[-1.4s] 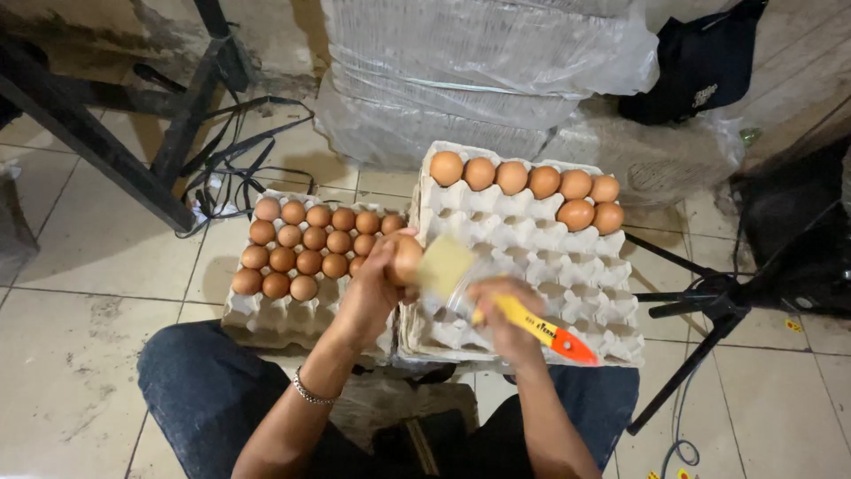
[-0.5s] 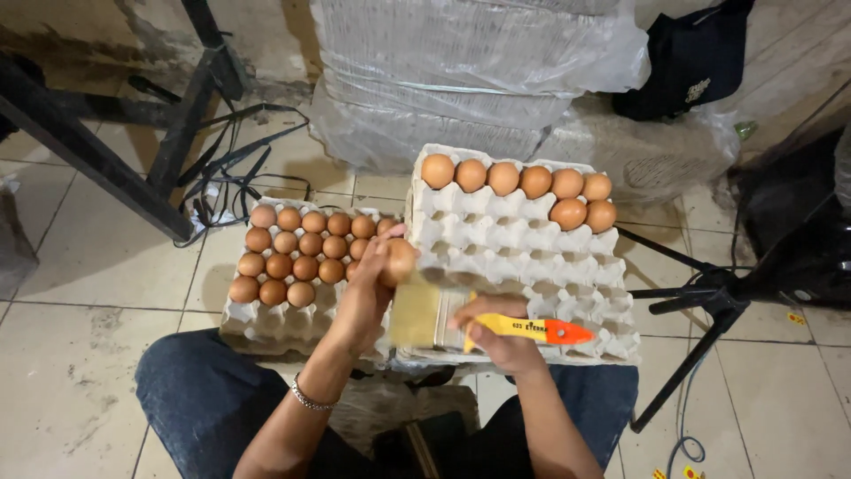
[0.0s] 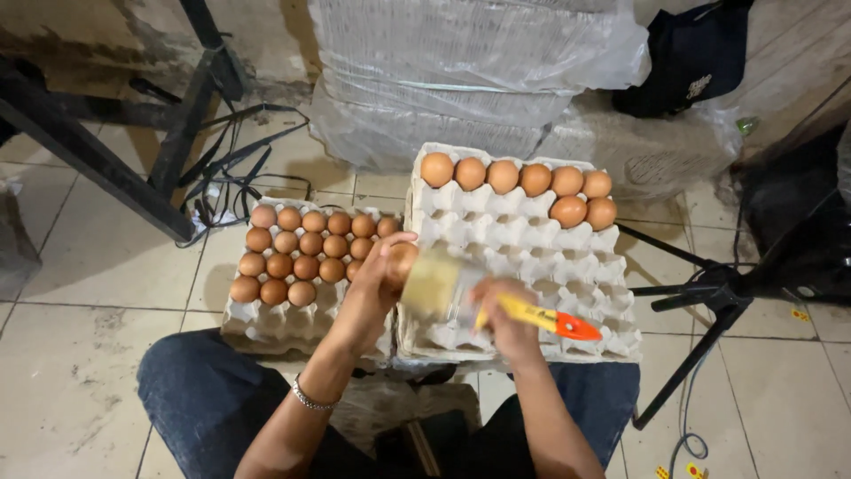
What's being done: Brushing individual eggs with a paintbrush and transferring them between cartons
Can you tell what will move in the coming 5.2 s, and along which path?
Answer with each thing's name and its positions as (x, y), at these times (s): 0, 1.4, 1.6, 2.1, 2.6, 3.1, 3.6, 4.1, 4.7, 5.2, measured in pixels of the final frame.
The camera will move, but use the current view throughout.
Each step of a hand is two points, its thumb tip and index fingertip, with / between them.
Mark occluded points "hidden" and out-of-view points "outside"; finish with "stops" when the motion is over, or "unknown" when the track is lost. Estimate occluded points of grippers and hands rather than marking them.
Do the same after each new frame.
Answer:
yellow paintbrush with orange tip: (493, 302) (480, 321) (482, 317) (481, 319) (497, 294) (479, 323) (478, 326) (484, 317) (482, 320) (478, 329)
left hand: (388, 245)/(411, 231) (394, 248)/(389, 228) (393, 250)/(396, 230) (404, 262)/(405, 232) (394, 256)/(408, 237) (393, 264)/(403, 240) (397, 265)/(402, 243) stops
right hand: (487, 298)/(478, 308) (464, 326)/(451, 323) (465, 321)/(453, 317) (462, 321)/(451, 320) (490, 288)/(480, 300) (430, 360)/(444, 293) (431, 352)/(444, 298) (438, 341)/(456, 295) (429, 341)/(445, 293) (438, 358)/(449, 312)

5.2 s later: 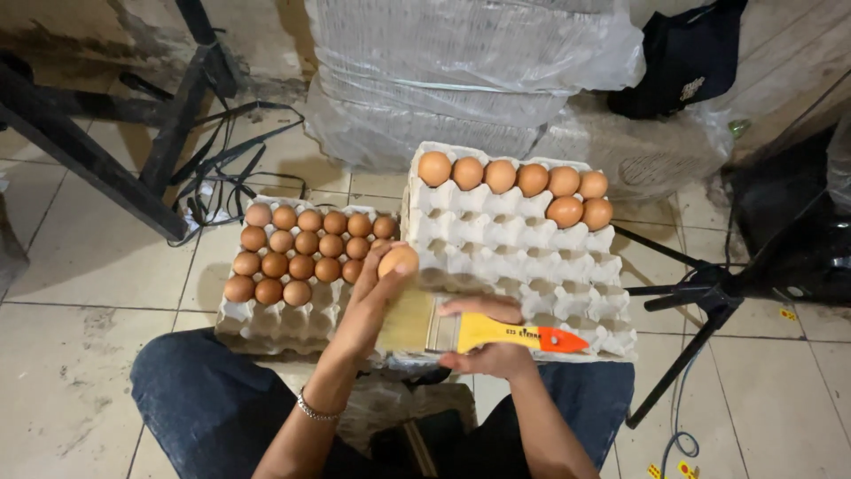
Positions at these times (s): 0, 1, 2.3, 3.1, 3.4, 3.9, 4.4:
yellow paintbrush with orange tip: (475, 330) (497, 300) (511, 298) (512, 306) (511, 296) (504, 320) (506, 312)
right hand: (434, 359)/(445, 312) (453, 310)/(472, 274) (456, 325)/(493, 265) (464, 328)/(476, 286) (451, 306)/(475, 262) (445, 355)/(461, 304) (456, 346)/(472, 298)

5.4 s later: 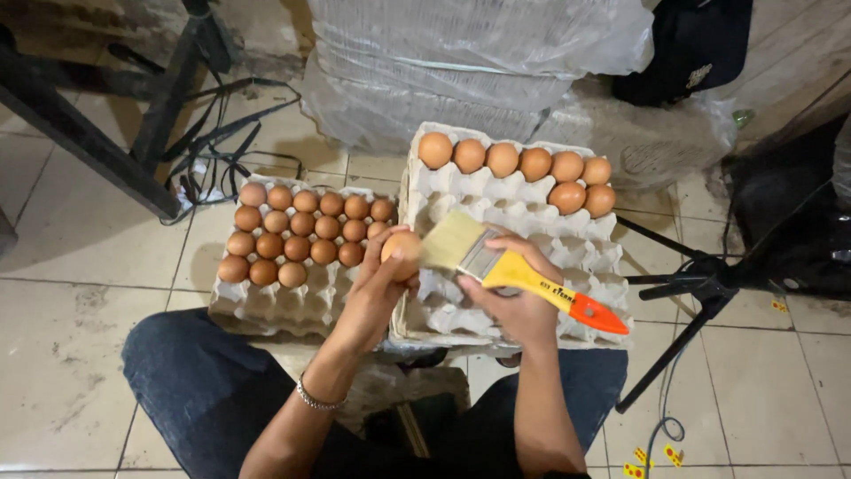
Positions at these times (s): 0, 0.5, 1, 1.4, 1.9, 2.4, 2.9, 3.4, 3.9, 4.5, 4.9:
brown egg: (402, 253) (408, 261) (414, 262) (416, 275) (424, 278) (427, 283) (427, 282) (428, 282) (422, 280) (426, 285) (426, 287)
yellow paintbrush with orange tip: (513, 270) (518, 269) (535, 261) (531, 268) (530, 268) (538, 278) (532, 270) (529, 268) (529, 278) (526, 269) (535, 281)
left hand: (398, 251)/(403, 223) (401, 254)/(415, 230) (442, 290)/(417, 237) (447, 294)/(419, 252) (442, 298)/(429, 257) (437, 301)/(435, 257) (435, 301)/(434, 259) (434, 299)/(433, 258) (431, 293)/(430, 253) (432, 300)/(433, 261) (435, 302)/(437, 262)
right hand: (456, 276)/(483, 238) (462, 285)/(482, 242) (503, 269)/(508, 243) (509, 280)/(502, 250) (505, 274)/(502, 248) (552, 295)/(515, 267) (497, 291)/(501, 256) (499, 277)/(502, 246) (498, 300)/(504, 262) (492, 279)/(499, 251) (508, 312)/(509, 271)

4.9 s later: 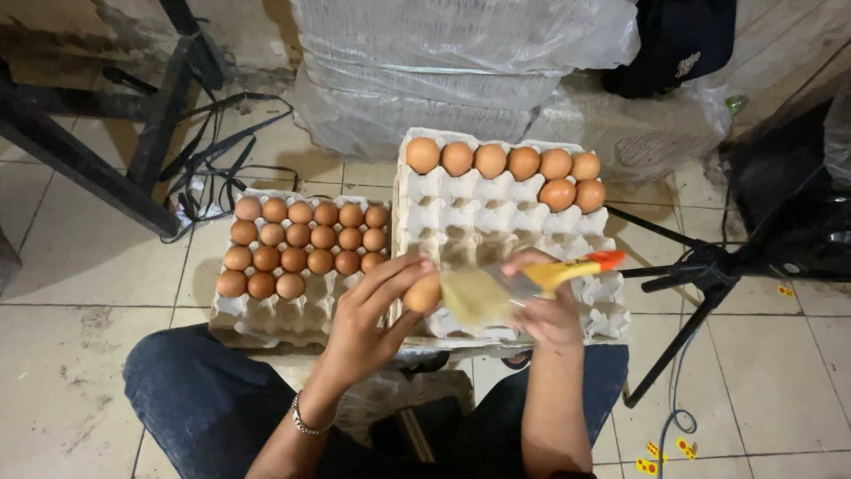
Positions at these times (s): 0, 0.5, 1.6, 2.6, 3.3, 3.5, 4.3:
right hand: (508, 311)/(508, 270) (492, 281)/(495, 251) (495, 281)/(497, 252) (521, 297)/(508, 269) (496, 299)/(501, 263) (495, 299)/(503, 265) (515, 316)/(505, 268)

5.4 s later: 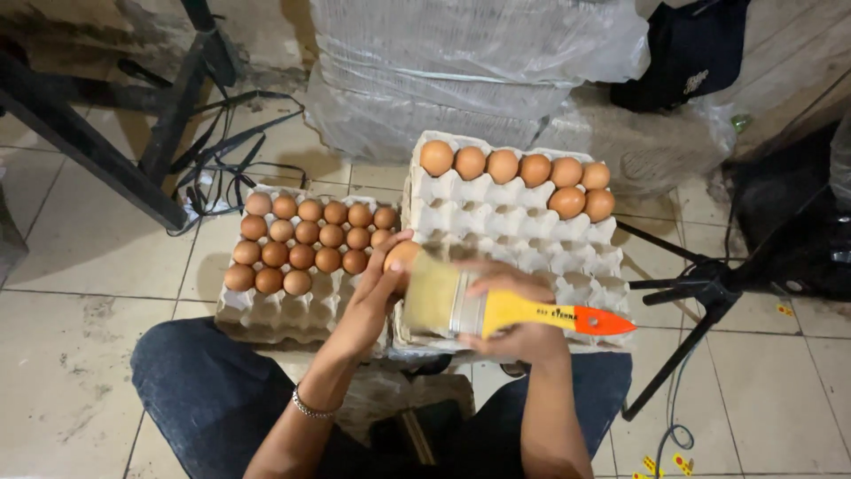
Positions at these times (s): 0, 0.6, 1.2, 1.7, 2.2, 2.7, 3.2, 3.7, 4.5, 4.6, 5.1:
brown egg: (403, 262) (401, 263) (397, 258) (400, 261) (398, 260) (406, 263) (417, 282) (422, 297) (411, 292) (412, 290) (421, 301)
yellow paintbrush with orange tip: (503, 309) (508, 291) (503, 301) (507, 288) (506, 285) (522, 270) (522, 278) stops
left hand: (395, 263)/(408, 231) (388, 257)/(398, 231) (402, 264)/(400, 229) (405, 265)/(405, 233) (386, 259)/(394, 230) (402, 268)/(400, 228) (442, 305)/(422, 258) (439, 306)/(428, 282) (435, 314)/(399, 280) (439, 310)/(403, 269) (443, 327)/(418, 288)
right hand: (452, 336)/(469, 295) (452, 302)/(478, 269) (449, 320)/(472, 283) (446, 301)/(470, 264) (445, 298)/(469, 262) (477, 280)/(493, 247) (522, 294)/(501, 265) (502, 288)/(496, 261) (536, 291)/(502, 267) (511, 281)/(496, 256) (508, 285)/(498, 265)

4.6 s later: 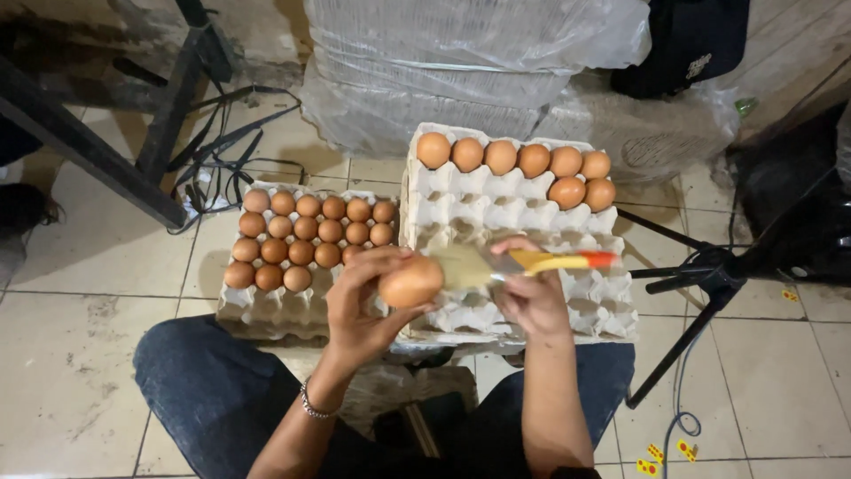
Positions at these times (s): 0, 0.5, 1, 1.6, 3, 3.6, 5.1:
brown egg: (411, 282) (421, 293) (400, 258) (400, 258) (402, 260) (390, 239) (383, 254)
yellow paintbrush with orange tip: (525, 262) (524, 268) (515, 295) (496, 323) (512, 284) (496, 272) (489, 278)
left hand: (439, 302)/(402, 261) (444, 318)/(417, 280) (393, 262)/(394, 230) (390, 257)/(393, 224) (386, 256)/(396, 230) (378, 237)/(372, 208) (374, 255)/(376, 221)
right hand: (512, 272)/(497, 247) (509, 275)/(499, 255) (460, 302)/(488, 264) (440, 342)/(459, 307) (461, 297)/(485, 265) (434, 281)/(463, 243) (437, 283)/(465, 249)

